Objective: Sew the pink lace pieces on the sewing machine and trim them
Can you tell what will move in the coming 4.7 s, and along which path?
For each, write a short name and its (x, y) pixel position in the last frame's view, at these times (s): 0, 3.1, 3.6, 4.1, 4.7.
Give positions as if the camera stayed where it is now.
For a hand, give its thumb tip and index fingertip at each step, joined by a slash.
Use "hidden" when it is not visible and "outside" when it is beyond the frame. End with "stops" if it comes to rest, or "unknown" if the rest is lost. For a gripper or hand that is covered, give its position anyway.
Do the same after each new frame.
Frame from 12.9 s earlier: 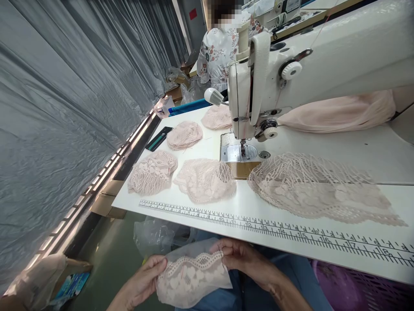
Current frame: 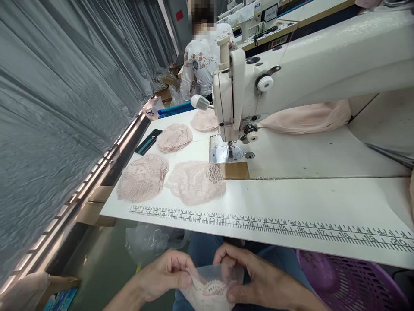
pink lace piece with mesh lining: (210, 289) (203, 251) (201, 249) (191, 280) (197, 292)
left hand: (190, 279)/(197, 281) (185, 239)/(188, 238) (180, 241)/(188, 244) (174, 286)/(185, 288) (180, 295)/(178, 296)

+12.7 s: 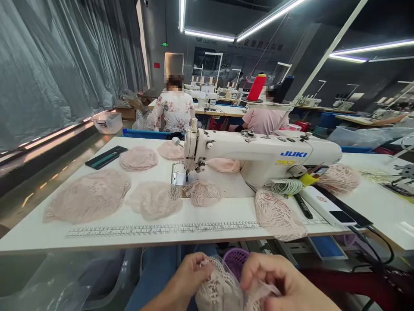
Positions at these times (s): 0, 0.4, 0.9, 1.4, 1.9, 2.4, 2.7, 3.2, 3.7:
pink lace piece with mesh lining: (226, 289) (217, 284) (214, 282) (213, 284) (210, 279) (210, 276) (194, 274) (170, 288) (154, 305)
left hand: (220, 266)/(215, 272) (215, 262)/(206, 269) (214, 259)/(211, 270) (218, 263)/(215, 283) (215, 257)/(219, 268) (213, 260)/(210, 270) (187, 263)/(181, 270) (167, 273)/(169, 274) outside/(149, 304)
right hand: outside/(241, 287) (221, 273)/(221, 270) (228, 272)/(234, 281) (217, 275)/(217, 280) (216, 264)/(222, 277) (213, 257)/(218, 273) (215, 268)/(210, 272) outside/(175, 254) (170, 310)/(168, 297)

